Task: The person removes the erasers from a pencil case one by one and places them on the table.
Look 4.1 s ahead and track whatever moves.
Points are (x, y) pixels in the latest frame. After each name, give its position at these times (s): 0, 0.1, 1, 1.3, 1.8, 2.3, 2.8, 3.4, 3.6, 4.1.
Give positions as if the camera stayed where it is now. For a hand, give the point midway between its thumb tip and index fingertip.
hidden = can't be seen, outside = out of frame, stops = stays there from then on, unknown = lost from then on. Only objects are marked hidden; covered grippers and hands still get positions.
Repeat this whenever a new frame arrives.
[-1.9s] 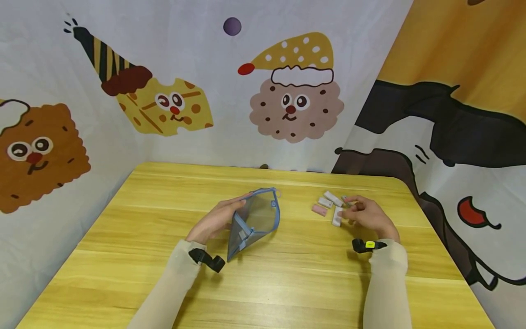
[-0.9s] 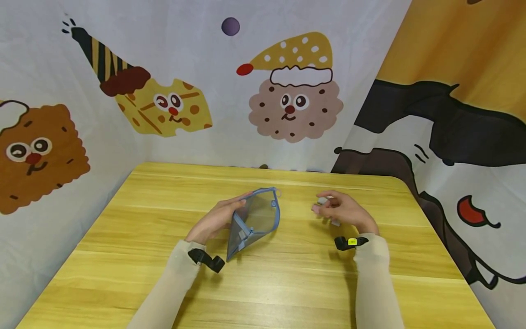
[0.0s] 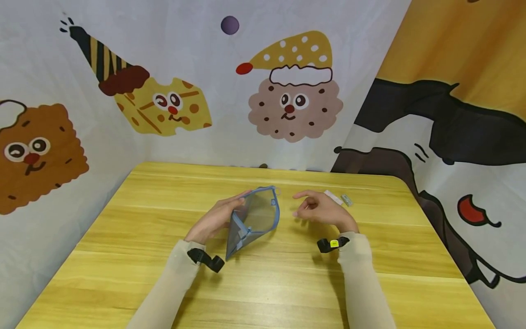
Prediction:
left hand: (248, 196) (247, 195) (249, 197) (250, 202) (252, 208) (253, 215) (254, 216) (251, 221) (250, 222) (249, 208)
right hand: (295, 206) (291, 206) (271, 212) (266, 215) (264, 217) (264, 219) (259, 223) stops

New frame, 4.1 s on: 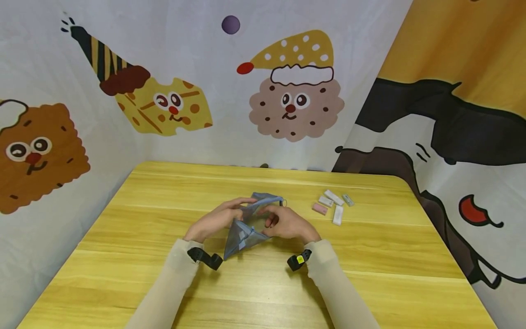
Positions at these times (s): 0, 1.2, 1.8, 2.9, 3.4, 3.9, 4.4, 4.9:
small white eraser: hidden hidden hidden hidden (251, 227) (260, 222) (277, 215) (297, 206)
right hand: (261, 225) (253, 228) (249, 231) (247, 234) (253, 229) (261, 224) (280, 216) (300, 208)

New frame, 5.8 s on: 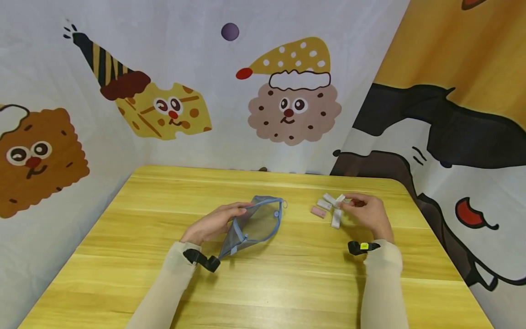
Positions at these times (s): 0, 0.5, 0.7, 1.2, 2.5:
small white eraser: (339, 199) (359, 206) (361, 209) (362, 212) hidden
left hand: (251, 208) (250, 208) (250, 207) (250, 208) (262, 231)
right hand: (344, 200) (363, 206) (365, 211) (366, 214) (347, 198)

